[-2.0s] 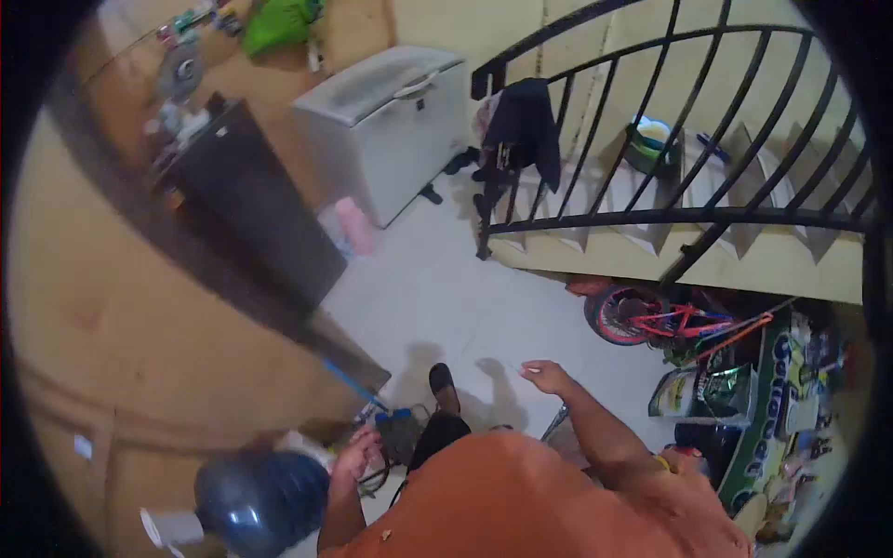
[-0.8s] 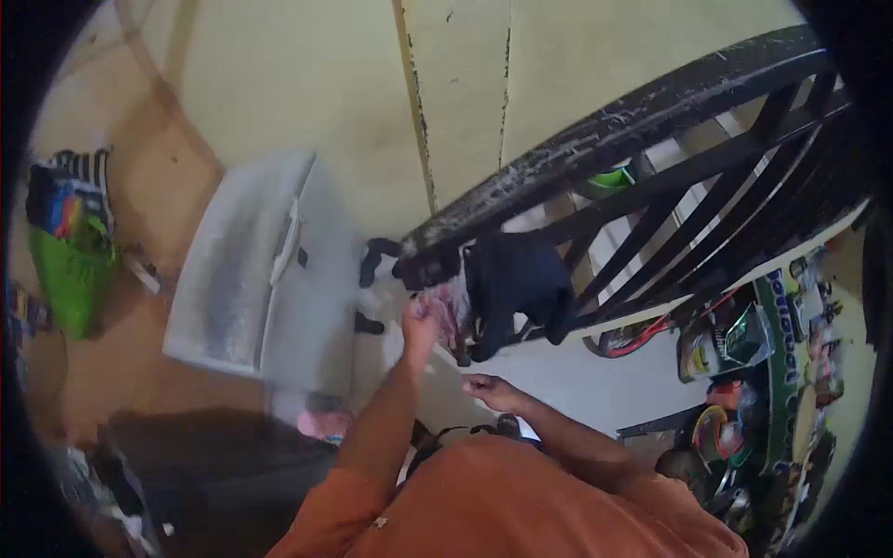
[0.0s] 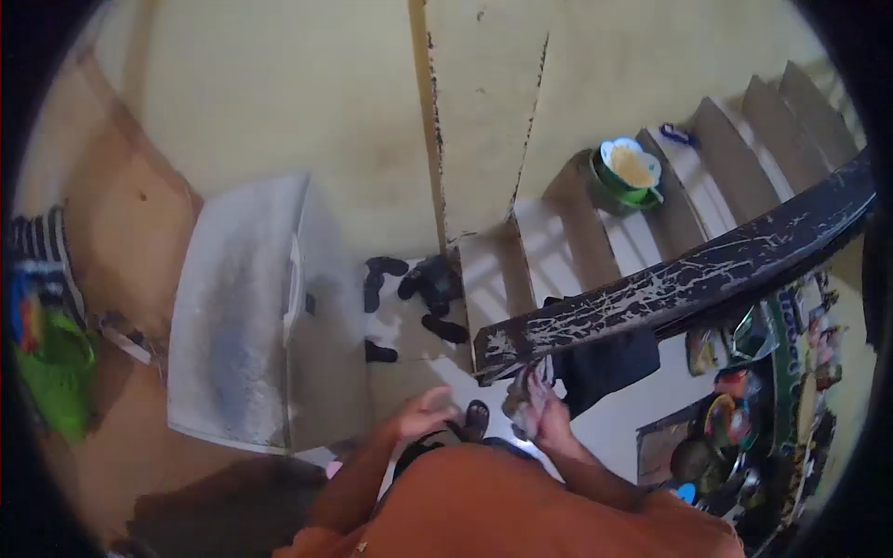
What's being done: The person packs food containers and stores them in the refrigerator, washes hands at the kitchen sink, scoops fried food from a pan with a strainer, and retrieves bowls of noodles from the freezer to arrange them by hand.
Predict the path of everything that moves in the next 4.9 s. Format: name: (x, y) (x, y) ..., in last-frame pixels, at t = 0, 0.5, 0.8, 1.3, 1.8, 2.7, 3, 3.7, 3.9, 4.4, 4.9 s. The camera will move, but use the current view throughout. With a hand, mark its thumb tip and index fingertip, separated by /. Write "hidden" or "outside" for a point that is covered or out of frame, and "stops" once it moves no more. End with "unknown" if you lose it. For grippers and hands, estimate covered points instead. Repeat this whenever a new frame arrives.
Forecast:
pink and white cloth: (532, 393) (500, 384) (488, 366) (488, 366) hidden hidden hidden hidden hidden hidden hidden
white chest freezer lid: (237, 315) (237, 315) (237, 315) (237, 315) (237, 315) (172, 315) (164, 324) (161, 294) (175, 265) (202, 201) (202, 201)
left hand: (452, 408)/(451, 387) (348, 403)/(345, 391) (297, 395)/(297, 385) (274, 413)/(260, 400) (269, 436)/(267, 440) (145, 444)/(153, 439) (138, 444)/(143, 435) (142, 456)/(147, 439) (149, 427)/(155, 420) (245, 294)/(243, 291) (266, 297)/(262, 290)
right hand: (538, 383)/(525, 379) (508, 404)/(505, 400) (466, 404)/(465, 415) (361, 322)/(376, 329) (301, 283)/(313, 296) (165, 212)/(173, 228) (201, 235)/(207, 246) (312, 254)/(317, 264) (324, 257)/(325, 262) (450, 263)/(459, 272) (471, 305)/(483, 308)

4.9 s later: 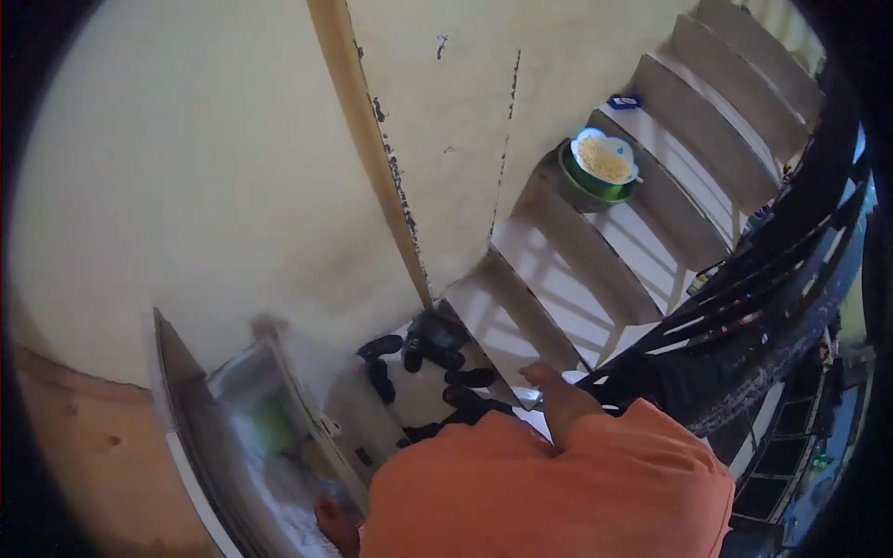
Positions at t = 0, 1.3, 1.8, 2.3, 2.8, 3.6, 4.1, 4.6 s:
left hand: (335, 500)/(323, 493) (333, 468)/(318, 461) (336, 490)/(322, 484) (345, 493)/(332, 487) (309, 498)/(305, 492) (366, 542)/(359, 545) (324, 475)/(319, 476) (335, 447)/(325, 447)
right hand: (517, 377)/(528, 372) (498, 314)/(506, 320) (496, 324)/(504, 331) (458, 353)/(464, 375) (471, 375)/(465, 369) (342, 402)/(349, 401) (298, 397)/(293, 391) (287, 399)/(287, 390)

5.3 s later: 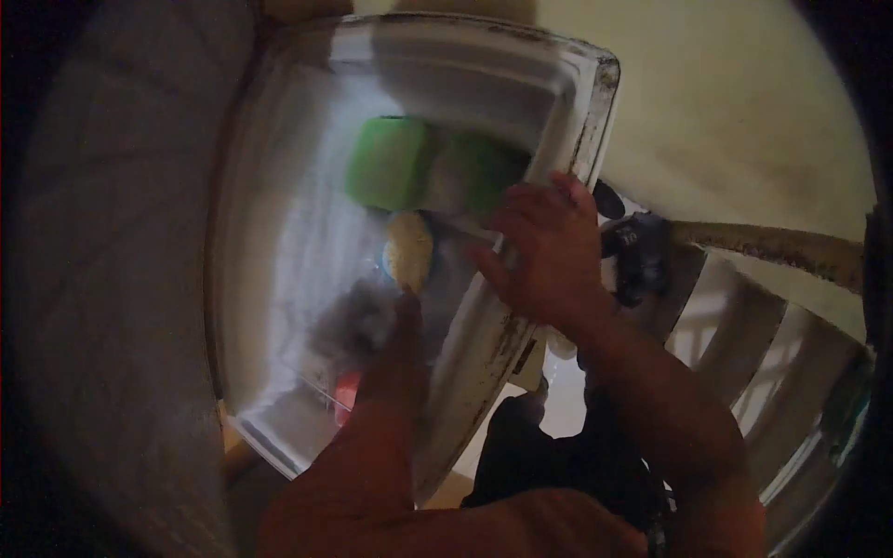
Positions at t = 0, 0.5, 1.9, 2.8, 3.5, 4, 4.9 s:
blue-rimmed scalloped bowl, partly filled with noodles: hidden hidden hidden hidden (740, 453) (766, 442) (810, 426)
blue-rimmed scalloped bowl, full of noodles: (407, 251) (404, 250) (300, 360) hidden hidden hidden hidden
left hand: (421, 287)/(416, 275) (426, 281)/(422, 272) (345, 441)/(338, 414) unknown
right hand: (484, 246)/(501, 221) (488, 242)/(499, 222) (778, 384)/(787, 362) unknown

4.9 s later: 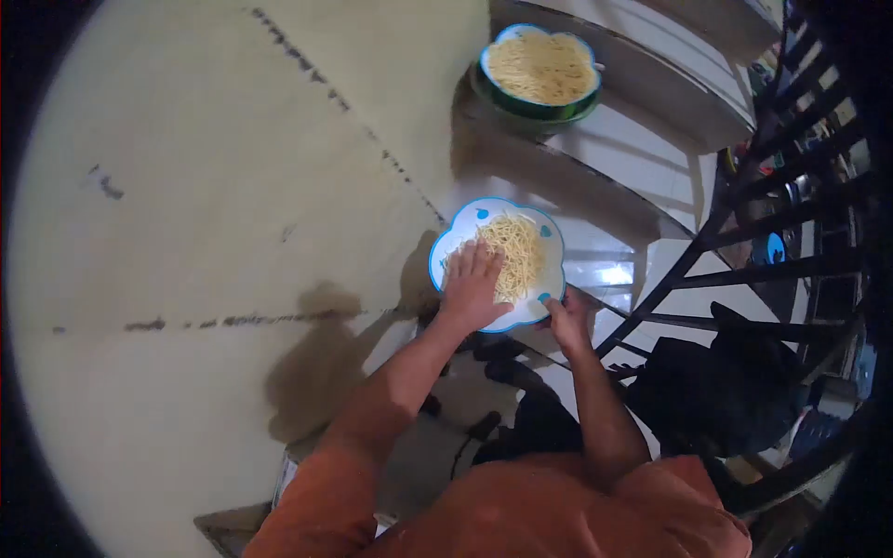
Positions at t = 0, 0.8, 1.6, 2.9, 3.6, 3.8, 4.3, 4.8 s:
blue-rimmed scalloped bowl, partly filled with noodles: (498, 264) (346, 397) (329, 472) (322, 489) (318, 504) (321, 505) (330, 482) (320, 521)
left hand: (509, 303)/(500, 248) (375, 382)/(325, 351) (369, 434)/(345, 404) (372, 482)/(342, 466) (356, 491)/(332, 480) (376, 488)/(351, 475) (306, 550)/(278, 546) (366, 550)/(359, 537)
right hand: (546, 296)/(545, 282) (435, 355)/(428, 340) (418, 401)/(408, 384) (412, 418)/(402, 402) (411, 429)/(398, 411) (408, 428)/(397, 409) (422, 414)/(412, 398) (380, 468)/(370, 453)

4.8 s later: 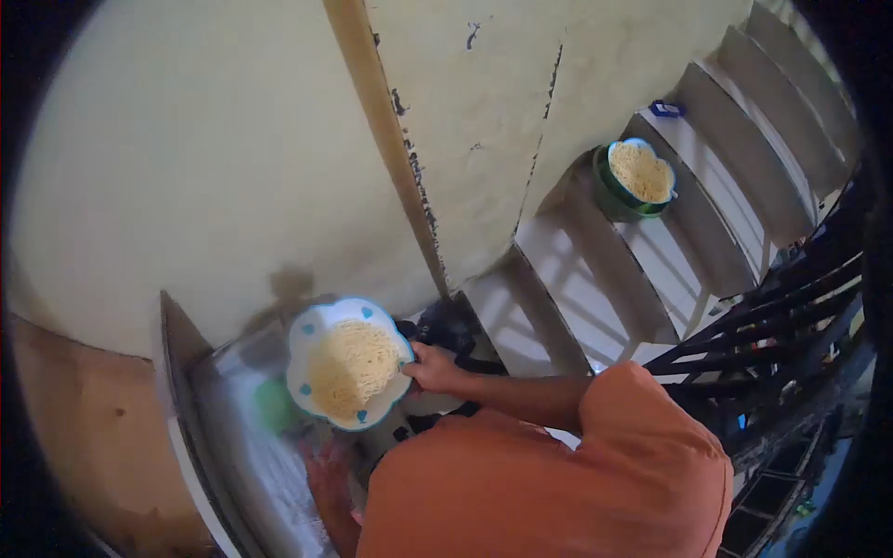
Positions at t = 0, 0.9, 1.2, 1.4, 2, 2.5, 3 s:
white chest freezer lid: (190, 432) (190, 432) (209, 532) (231, 544) (266, 509) (256, 536) (256, 536)
blue-rimmed scalloped bowl, partly filled with noodles: (350, 363) (270, 454) (244, 381) (227, 383) (235, 429) (312, 554) outside
left hand: (317, 449)/(308, 441) (290, 523)/(269, 504) outside outside/(222, 556) (331, 464)/(311, 452) outside outside
right hand: (400, 363)/(394, 351) (341, 444)/(330, 422) (298, 371)/(291, 356) (275, 381)/(274, 371) (279, 426)/(273, 413) (324, 531)/(308, 522) (342, 538)/(317, 541)

